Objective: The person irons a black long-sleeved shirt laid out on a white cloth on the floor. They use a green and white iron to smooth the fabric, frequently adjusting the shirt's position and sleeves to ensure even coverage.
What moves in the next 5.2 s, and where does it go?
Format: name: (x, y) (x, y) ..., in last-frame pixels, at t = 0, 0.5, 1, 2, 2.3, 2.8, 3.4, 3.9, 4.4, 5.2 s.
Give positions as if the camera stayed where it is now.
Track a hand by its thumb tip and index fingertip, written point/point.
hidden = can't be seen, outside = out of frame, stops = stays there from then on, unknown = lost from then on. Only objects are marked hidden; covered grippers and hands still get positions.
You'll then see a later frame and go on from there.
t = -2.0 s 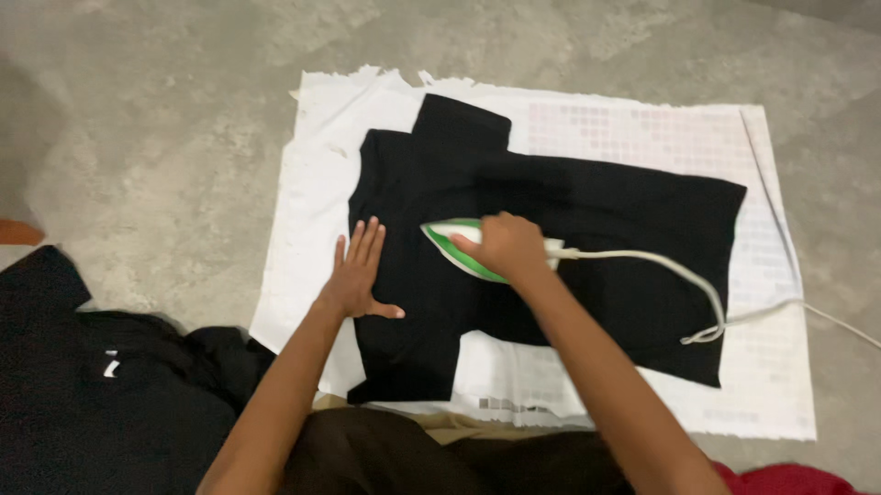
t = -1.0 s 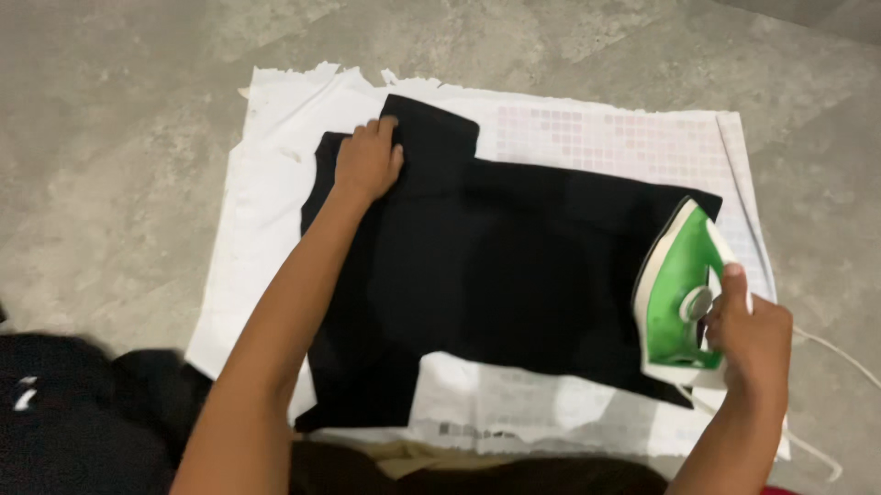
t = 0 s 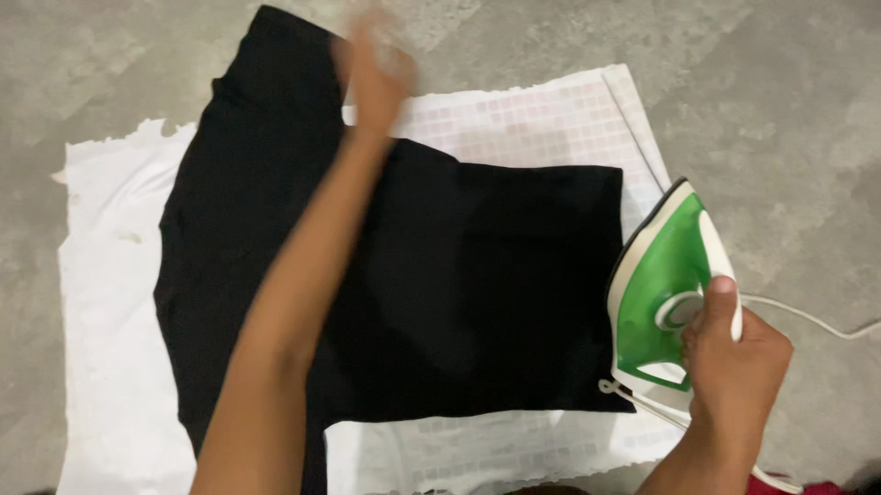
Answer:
green and white iron: (669, 294) (692, 302) (689, 305) (630, 297) (658, 318) (630, 294) (318, 347) (378, 238) (323, 234) (284, 218)
left hand: (389, 68)/(388, 51) (570, 280)/(568, 275) (556, 244)/(560, 208) (394, 391)/(412, 351) (533, 398)/(552, 370) (471, 365)/(492, 347) (233, 288)/(220, 241) (240, 286)/(219, 240) stops
right hand: (721, 279)/(691, 339) (749, 283)/(720, 353) (742, 283)/(720, 357) (673, 269)/(653, 327) (712, 295)/(681, 349) (660, 271)/(659, 328) (274, 329)/(340, 327) (344, 202)/(401, 209) (287, 206)/(347, 211) (233, 203)/(292, 189)

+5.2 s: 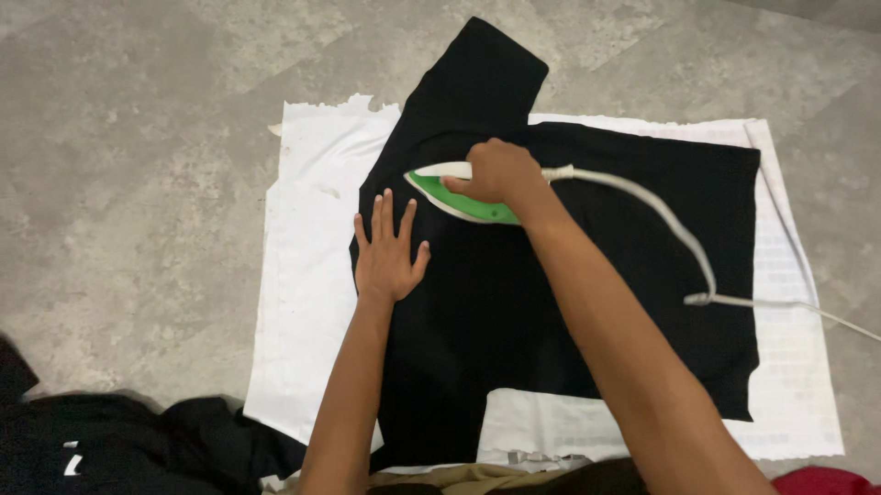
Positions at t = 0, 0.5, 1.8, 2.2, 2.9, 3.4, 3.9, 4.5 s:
green and white iron: (474, 193) (491, 187) (653, 215) (587, 247) (533, 290) (536, 303) (701, 343) (492, 302)
left hand: (429, 241)/(413, 201) (428, 244)/(414, 204) (428, 245)/(411, 206) (425, 246)/(409, 206) (423, 243)/(411, 204) (422, 243)/(412, 201) (423, 247)/(415, 205) (427, 359)/(387, 268)
right hand: (443, 172)/(480, 169) (460, 167)/(496, 165) (630, 200)/(662, 209) (571, 242)/(607, 246) (502, 312)/(543, 301) (496, 324)/(535, 315) (673, 334)/(706, 341) (458, 303)/(494, 291)

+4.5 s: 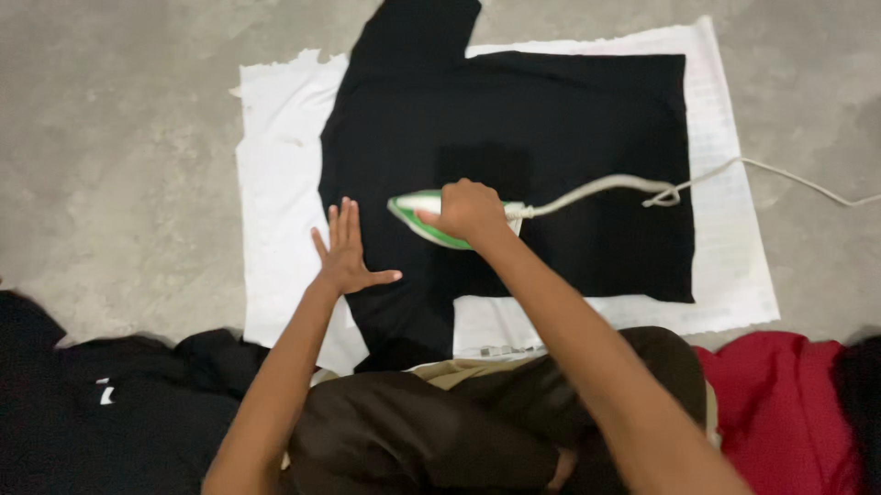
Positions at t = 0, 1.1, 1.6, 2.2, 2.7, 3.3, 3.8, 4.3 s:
green and white iron: (452, 219) (629, 216) (485, 165) (589, 155) (677, 108) (445, 118) (400, 106) (504, 105)
left hand: (402, 280)/(356, 204) (401, 269)/(353, 205) (392, 199)/(381, 166) (397, 201)/(385, 166) (398, 199)/(384, 163) stops
right hand: (419, 220)/(453, 211) (603, 202)/(632, 205) (464, 147)/(489, 150) (569, 150)/(591, 150) (656, 81)/(693, 75) (414, 114)/(451, 105) (365, 103)/(399, 96) (476, 98)/(512, 94)

